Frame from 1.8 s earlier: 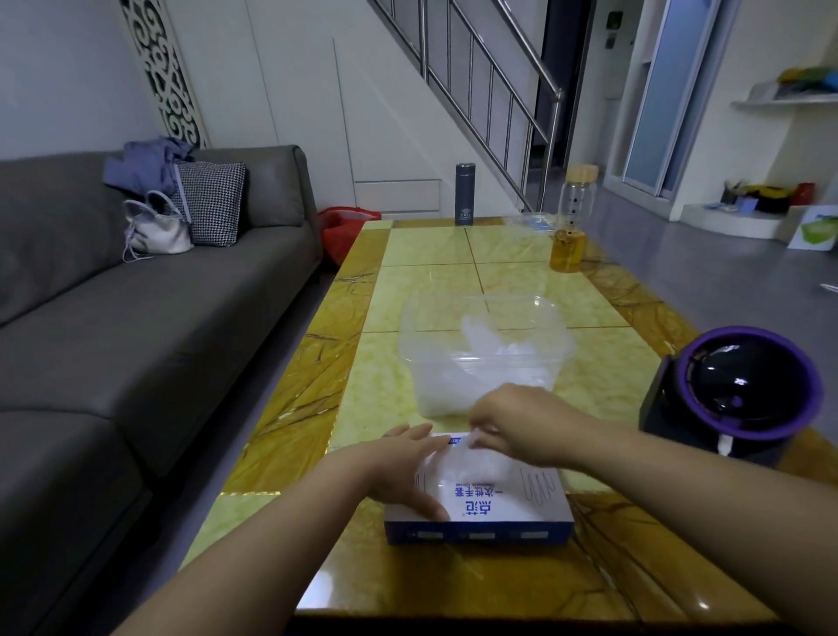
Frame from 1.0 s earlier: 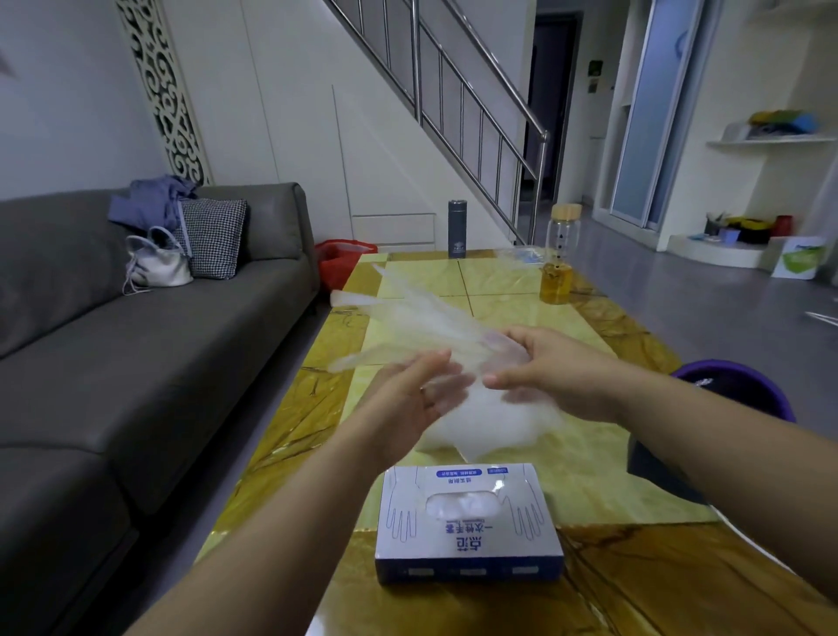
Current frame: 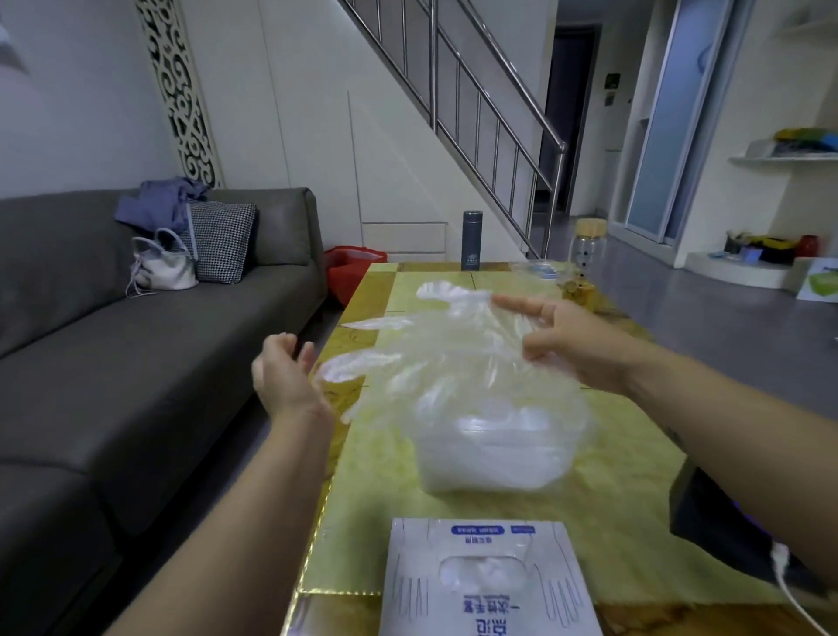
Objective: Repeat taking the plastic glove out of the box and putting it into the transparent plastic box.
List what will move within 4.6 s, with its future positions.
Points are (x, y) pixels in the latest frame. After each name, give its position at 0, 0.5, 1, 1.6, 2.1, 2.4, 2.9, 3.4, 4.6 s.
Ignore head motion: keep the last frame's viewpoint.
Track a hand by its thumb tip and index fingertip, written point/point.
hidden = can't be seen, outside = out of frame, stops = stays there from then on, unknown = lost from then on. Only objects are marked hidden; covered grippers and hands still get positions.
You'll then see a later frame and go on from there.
clear plastic glove: (452, 361) (496, 409) (494, 434) hidden hidden hidden hidden hidden hidden
clear plastic glove: hidden hidden hidden hidden hidden hidden hidden (492, 443) (476, 323)
left hand: (290, 335)/(294, 331) (478, 422)/(478, 406) (475, 453)/(477, 439) (463, 391)/(478, 379) (464, 623)/(468, 551) (461, 623)/(456, 540) (466, 623)/(456, 516) (485, 582)/(467, 494) (383, 327)/(387, 323)
right hand: (522, 355)/(488, 298) (525, 419)/(501, 381) (526, 475)/(512, 437) (488, 425)/(477, 417) (474, 582)/(469, 569) (482, 574)/(488, 571) (476, 596)/(477, 548) (509, 381)/(525, 397) (531, 325)/(520, 260)

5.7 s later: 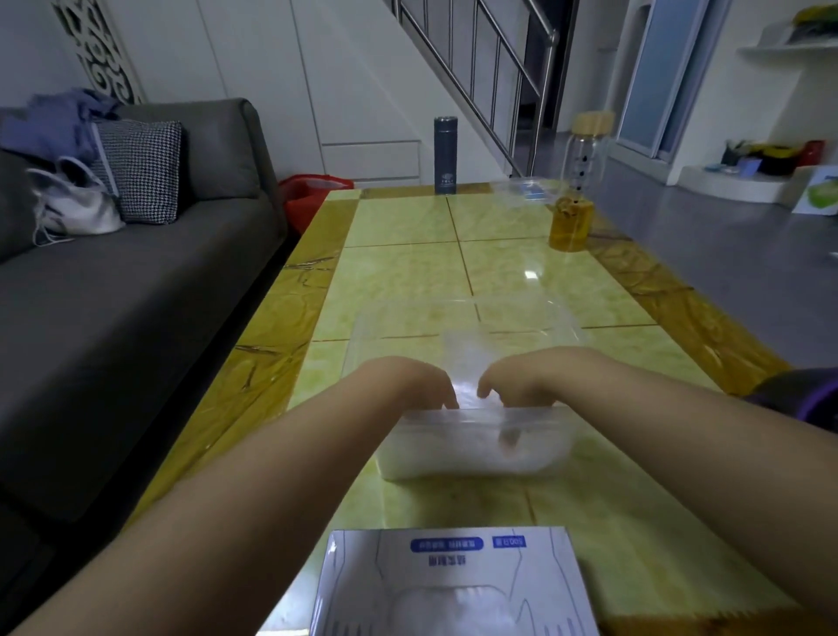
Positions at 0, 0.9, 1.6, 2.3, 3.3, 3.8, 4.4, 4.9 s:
clear plastic glove: hidden hidden hidden (421, 498) (392, 385) (369, 171) (472, 360) (474, 387)
left hand: (433, 402)/(455, 401) outside/(422, 520) outside/(417, 515) outside/(417, 520) (336, 313)/(388, 287) (258, 150)/(317, 162) (463, 301)/(485, 282) (452, 403)/(466, 383)
right hand: (501, 447)/(483, 391) (458, 619)/(405, 589) (447, 626)/(446, 620) (461, 392)/(470, 395) (525, 365)/(509, 358) (430, 173)/(416, 25) (518, 354)/(499, 284) (489, 383)/(472, 338)

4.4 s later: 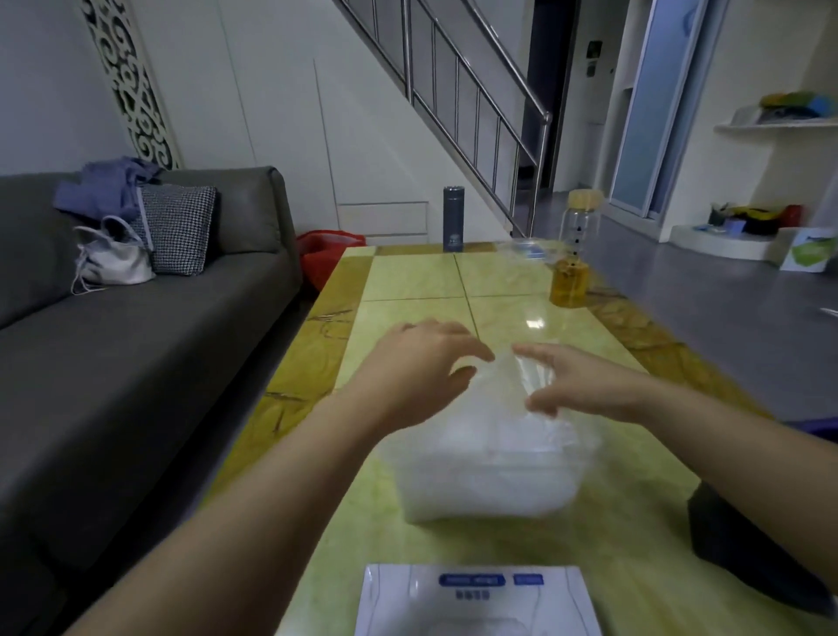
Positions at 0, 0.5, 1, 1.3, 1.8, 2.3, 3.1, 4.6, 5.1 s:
clear plastic glove: (487, 409) (489, 435) (483, 446) hidden hidden hidden hidden hidden hidden
clear plastic glove: hidden hidden hidden hidden hidden outside (462, 364) (494, 439) hidden
left hand: (482, 359)/(499, 343) (469, 448)/(480, 430) (463, 468)/(453, 449) (469, 407)/(478, 387) outside/(454, 554) outside/(446, 552) (420, 322)/(432, 322) (474, 446)/(480, 425) (462, 397)/(467, 377)
right hand: (528, 405)/(509, 342) (503, 431)/(486, 389) (534, 465)/(514, 444) (500, 427)/(482, 396) outside (507, 564)/(481, 568) (519, 336)/(518, 293) (491, 421)/(483, 399) (494, 409)/(481, 384)

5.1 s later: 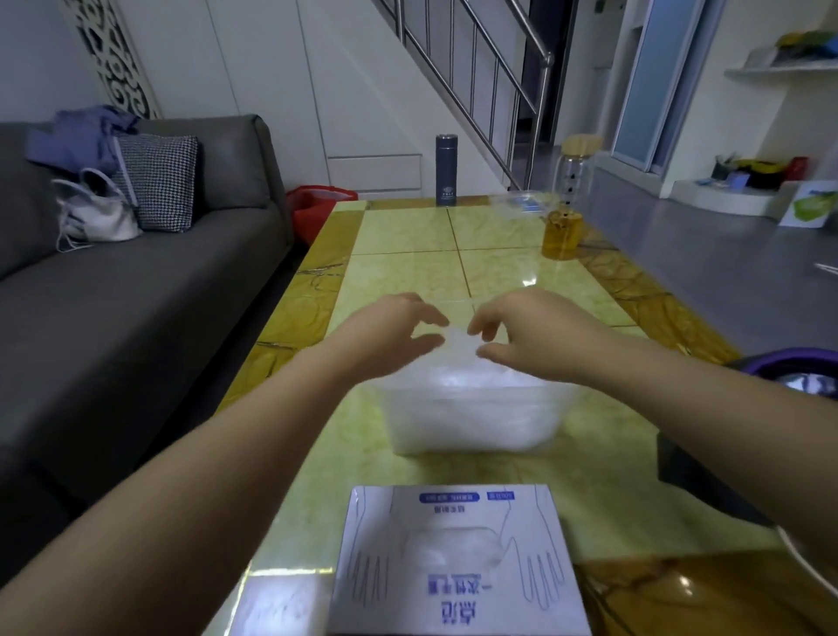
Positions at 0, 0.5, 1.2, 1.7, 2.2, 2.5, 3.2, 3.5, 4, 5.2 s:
clear plastic glove: hidden hidden (456, 465) (437, 446) (424, 330) (460, 331) (476, 385) (478, 390) hidden hidden
left hand: (444, 336)/(449, 319) (415, 621)/(425, 491) (451, 605)/(444, 479) (433, 354)/(451, 335) (363, 265)/(375, 242) (374, 231)/(381, 209) (451, 397)/(468, 380) (465, 407)/(467, 374) (436, 461)/(449, 421) (455, 406)/(459, 388)
right hand: (473, 346)/(462, 324) (459, 555)/(463, 533) (470, 344)/(464, 346) (485, 333)/(461, 281) (466, 281)/(482, 205) (509, 295)/(488, 270) (491, 419)/(474, 367) (505, 424)/(499, 375) (478, 525)/(440, 514) (503, 305)/(507, 309)

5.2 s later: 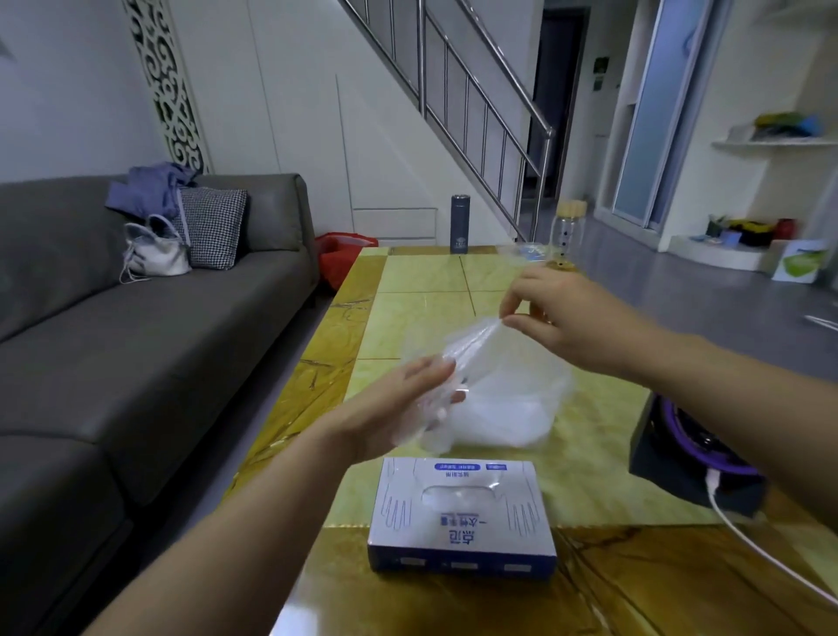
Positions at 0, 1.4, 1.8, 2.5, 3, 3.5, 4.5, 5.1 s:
clear plastic glove: (478, 378) (489, 359) (484, 377) hidden hidden hidden hidden hidden
clear plastic glove: hidden hidden hidden hidden hidden (462, 495) (477, 375) (471, 334)
left hand: (470, 368)/(472, 370) (476, 329)/(488, 301) (478, 400)/(480, 379) (466, 359)/(474, 350) (440, 536)/(443, 469) (441, 535)/(439, 466) (478, 318)/(476, 340) (450, 288)/(453, 261)
right hand: (500, 315)/(503, 318) (509, 361)/(510, 330) (501, 356)/(491, 329) (481, 369)/(470, 362) (462, 504)/(457, 493) (476, 453)/(462, 456) (513, 305)/(511, 308) (504, 283)/(523, 275)

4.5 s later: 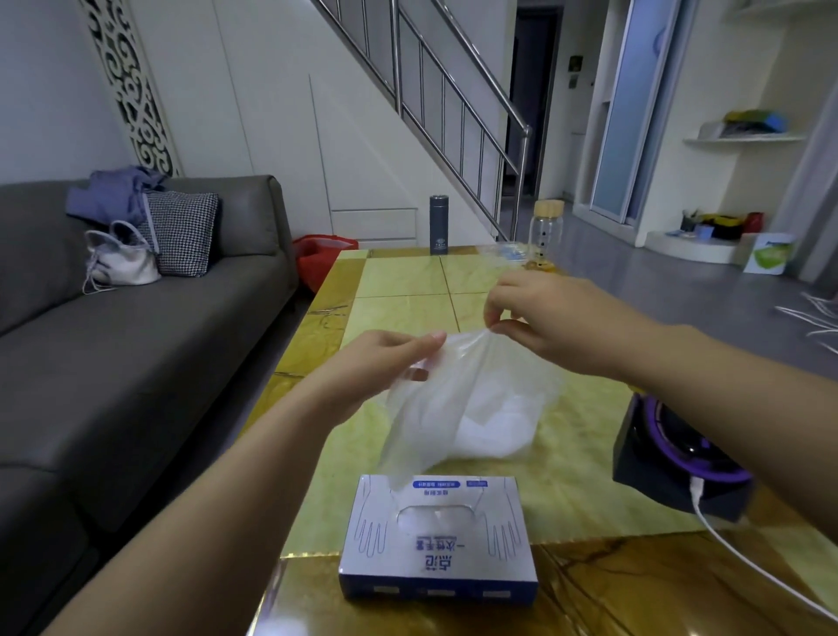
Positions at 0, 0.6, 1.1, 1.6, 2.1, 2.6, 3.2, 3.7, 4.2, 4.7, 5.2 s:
clear plastic glove: (452, 393) (447, 346) (450, 371) (461, 394) hidden hidden hidden hidden hidden hidden hidden
clear plastic glove: hidden hidden hidden hidden hidden hidden (431, 517) (449, 416) (455, 391) (434, 313) (464, 376)
left hand: (450, 334)/(451, 356) (424, 299)/(426, 270) (378, 287)/(370, 254) (449, 406)/(453, 396) (456, 388)/(458, 375) (406, 561)/(419, 476) (407, 563)/(417, 474) (413, 416)/(430, 423) (415, 359)/(422, 338) (393, 287)/(398, 272) (443, 388)/(451, 363)
right hand: (488, 318)/(486, 321) (479, 293)/(500, 281) (486, 358)/(482, 326) (479, 379)/(467, 356) (466, 370)/(457, 354) (447, 517)/(416, 507) (447, 485)/(433, 490) (470, 355)/(466, 356) (486, 333)/(490, 328) (457, 295)/(464, 250) (492, 392)/(478, 352)

